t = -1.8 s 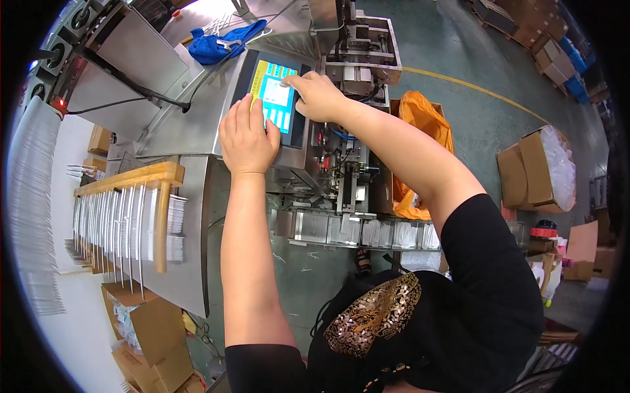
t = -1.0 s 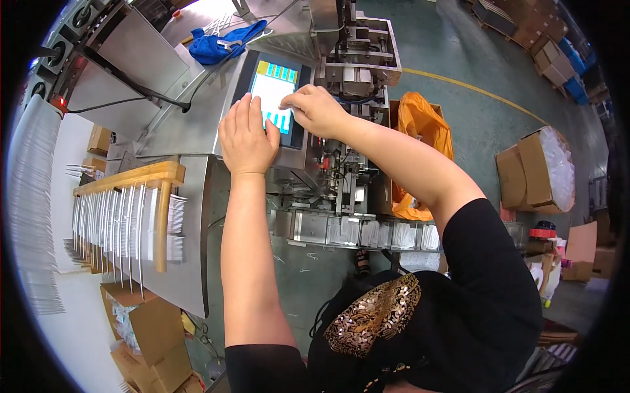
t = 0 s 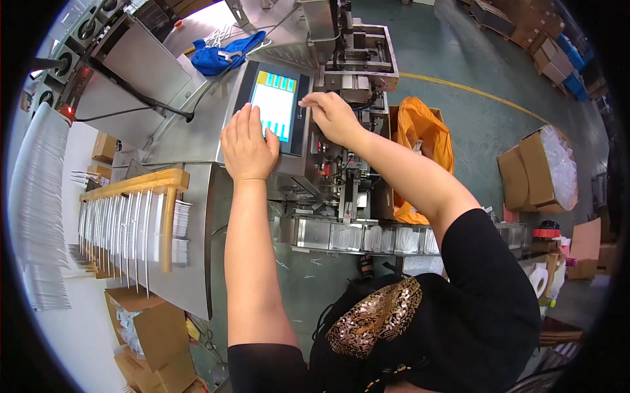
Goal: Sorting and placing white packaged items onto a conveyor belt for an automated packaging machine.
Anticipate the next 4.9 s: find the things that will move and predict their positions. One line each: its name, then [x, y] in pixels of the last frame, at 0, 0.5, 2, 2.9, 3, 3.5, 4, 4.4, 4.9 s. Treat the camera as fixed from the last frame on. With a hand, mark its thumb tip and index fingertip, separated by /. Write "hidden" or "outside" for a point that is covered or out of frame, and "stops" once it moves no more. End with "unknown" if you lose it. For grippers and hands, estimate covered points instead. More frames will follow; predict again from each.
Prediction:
clear plastic bag: hidden hidden [458, 301] [423, 275] [423, 274] [416, 281] [421, 282] [424, 281] [429, 285]
left hand: [268, 128]/[259, 107] [251, 128]/[243, 103] [494, 267]/[498, 267] [397, 284]/[395, 279] [396, 282]/[395, 278] [405, 271]/[404, 268] [401, 285]/[414, 273] [410, 285]/[420, 272] [416, 289]/[424, 279]
right hand: [317, 110]/[309, 103] [427, 237]/[429, 239] [439, 327]/[436, 327] [427, 293]/[426, 291] [420, 287]/[419, 285] [420, 287]/[419, 286] [428, 282]/[434, 276] [432, 288]/[434, 276] [452, 242]/[456, 239]

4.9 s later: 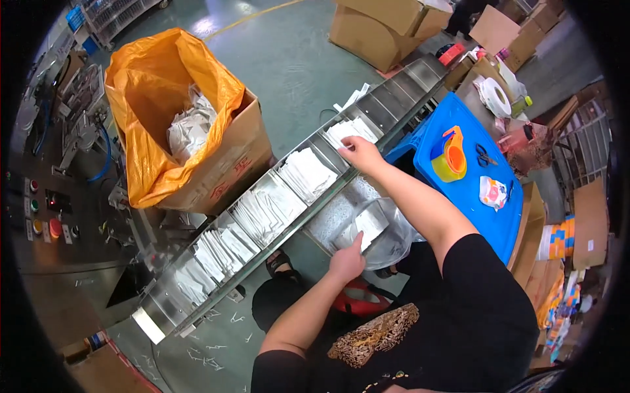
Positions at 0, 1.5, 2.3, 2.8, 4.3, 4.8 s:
bundle of white wrapped straws: [350, 134] [348, 135] [342, 144] [340, 146] [358, 121] [407, 203]
left hand: [361, 257]/[358, 233] [240, 256]/[215, 241] [259, 263]/[229, 250] [321, 268]/[307, 247] [343, 178]/[325, 160] [399, 191]/[399, 185]
right hand: [341, 151]/[345, 142] [350, 151]/[357, 135] [328, 151]/[343, 122] [328, 155]/[342, 124] [360, 126]/[366, 109] [405, 210]/[405, 177]

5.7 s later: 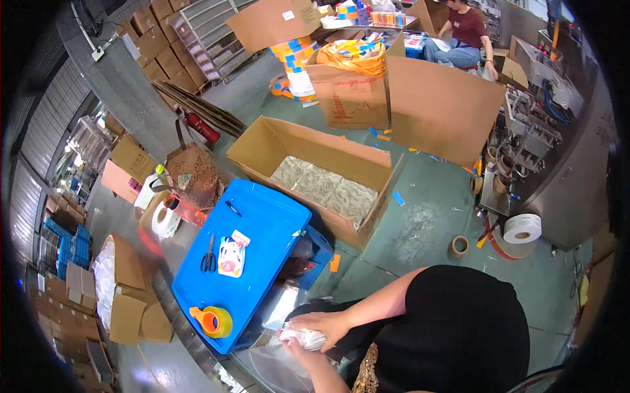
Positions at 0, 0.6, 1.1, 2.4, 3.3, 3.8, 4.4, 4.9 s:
clear plastic bag: [279, 368] [279, 368] [279, 368] [293, 364] [285, 358] [286, 370] [298, 383] [298, 380]
bundle of white wrapped straws: [304, 337] [316, 338] [318, 348] [292, 336] [294, 361] [293, 363] hidden hidden
left hand: [288, 339]/[280, 327] [303, 341]/[296, 332] [296, 343]/[298, 331] [294, 387]/[281, 386] [316, 375]/[299, 382] [314, 374]/[292, 380] [313, 365]/[289, 372] [319, 365]/[294, 370]
right hand: [322, 348]/[289, 325] [336, 350]/[303, 337] [340, 358]/[301, 336] [306, 349]/[278, 321] [323, 390]/[308, 387] [328, 373]/[322, 376] outside/[244, 389] outside

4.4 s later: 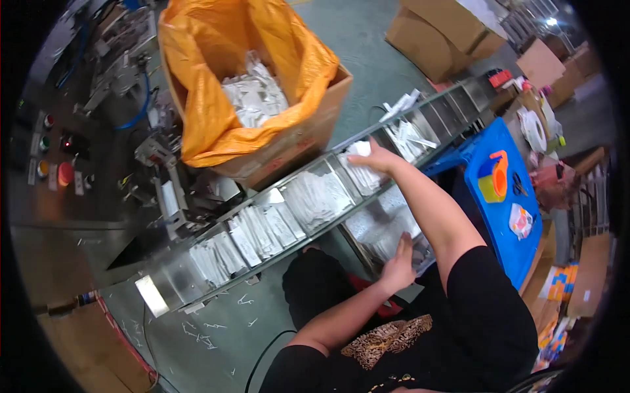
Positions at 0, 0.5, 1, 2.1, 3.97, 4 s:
clear plastic bag: [394, 239] [396, 239] [405, 248] hidden hidden hidden
left hand: [413, 267]/[409, 232] [402, 265]/[405, 235] [343, 291]/[332, 262] unknown

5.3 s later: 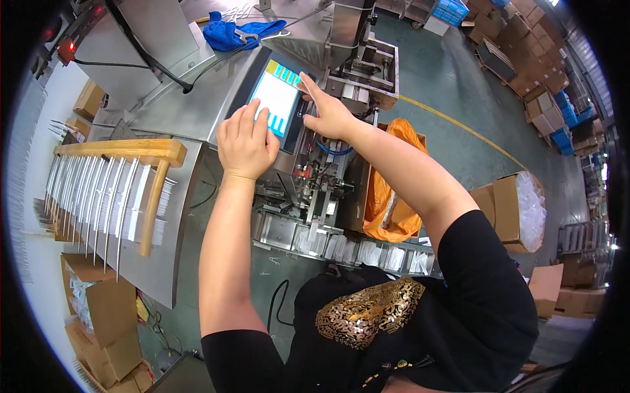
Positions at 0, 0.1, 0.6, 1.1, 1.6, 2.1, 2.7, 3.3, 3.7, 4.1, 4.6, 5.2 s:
right hand: [310, 118]/[307, 72] [309, 117]/[308, 70] [312, 121]/[307, 75] [362, 208]/[361, 196] [392, 254]/[391, 244] unknown

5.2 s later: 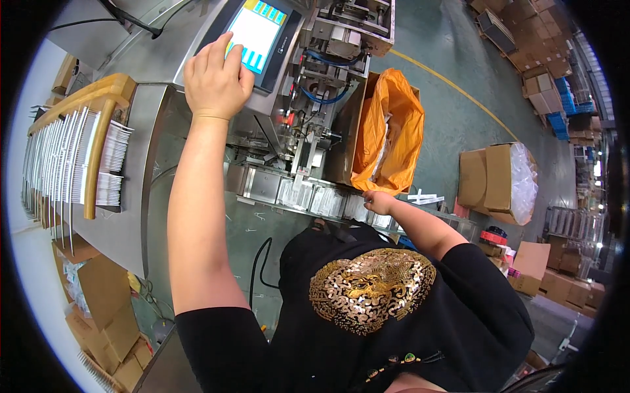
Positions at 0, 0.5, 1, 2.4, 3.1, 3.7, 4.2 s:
left hand: [240, 63]/[240, 47] [239, 60]/[240, 45] [240, 69]/[239, 50] [356, 276]/[362, 262] [354, 263]/[366, 254] [358, 262]/[366, 255] [361, 262]/[367, 253]
right hand: [366, 205]/[365, 196] [366, 193]/[363, 184] [295, 54]/[282, 36] [402, 257]/[402, 254] [380, 231]/[379, 226] [346, 222]/[349, 214] [333, 218]/[334, 211]

